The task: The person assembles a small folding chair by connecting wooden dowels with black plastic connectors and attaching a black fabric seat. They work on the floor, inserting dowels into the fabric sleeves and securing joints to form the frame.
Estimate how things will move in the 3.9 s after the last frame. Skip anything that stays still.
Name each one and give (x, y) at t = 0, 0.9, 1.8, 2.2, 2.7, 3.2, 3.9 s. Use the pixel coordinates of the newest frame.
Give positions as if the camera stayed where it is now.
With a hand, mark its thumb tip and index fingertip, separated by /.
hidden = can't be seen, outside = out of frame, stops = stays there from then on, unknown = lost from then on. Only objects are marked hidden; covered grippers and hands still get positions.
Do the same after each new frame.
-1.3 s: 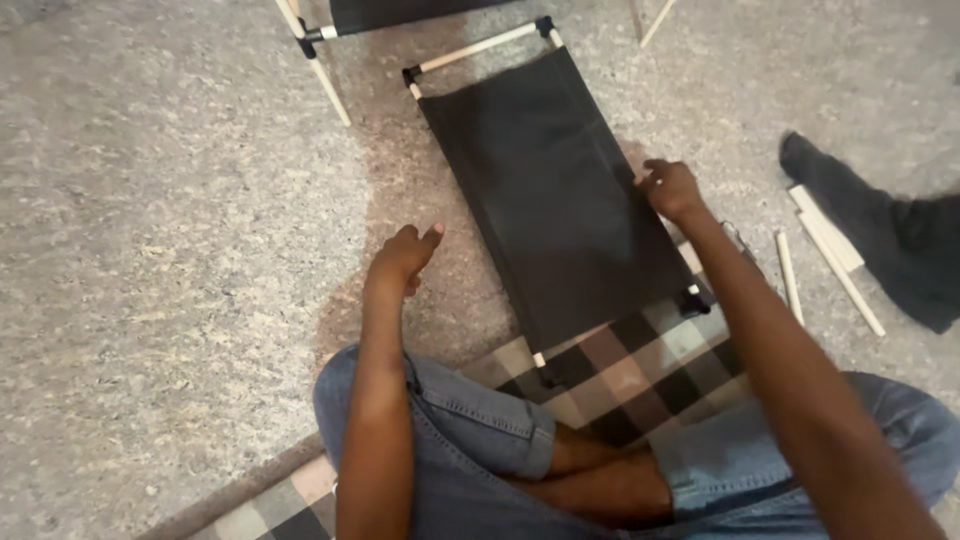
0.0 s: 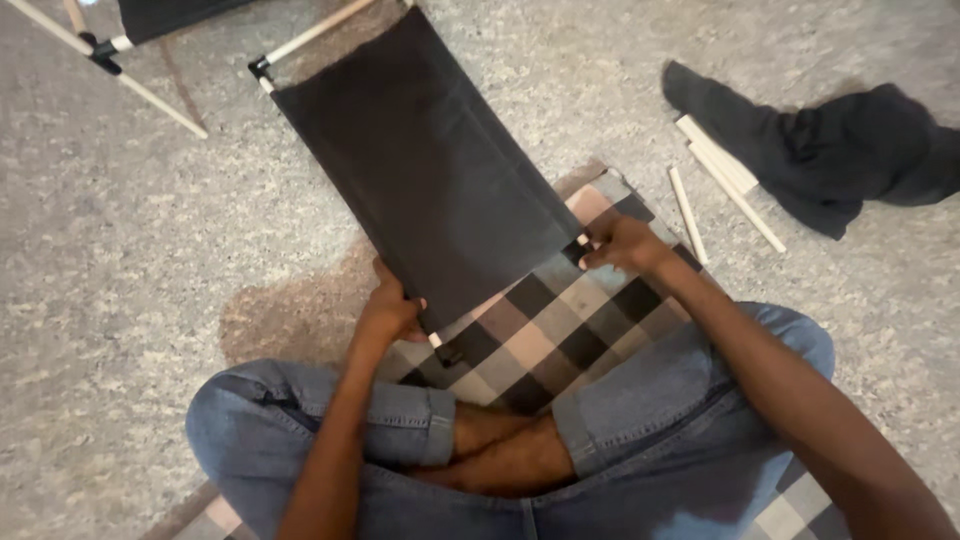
black fabric panel with white rod frame: (427, 172) (428, 174) (431, 174) (427, 175) (428, 176) (441, 171) (417, 155)
left hand: (418, 305)/(371, 259) (422, 306)/(373, 261) (422, 305)/(372, 261) (425, 307)/(378, 258) (428, 308)/(381, 265) (412, 143)/(384, 109) outside
right hand: (585, 267)/(598, 252) (582, 266)/(587, 255) (606, 264)/(558, 225) (590, 271)/(561, 231) (590, 266)/(562, 235) (593, 262)/(587, 225) (595, 289)/(599, 259)

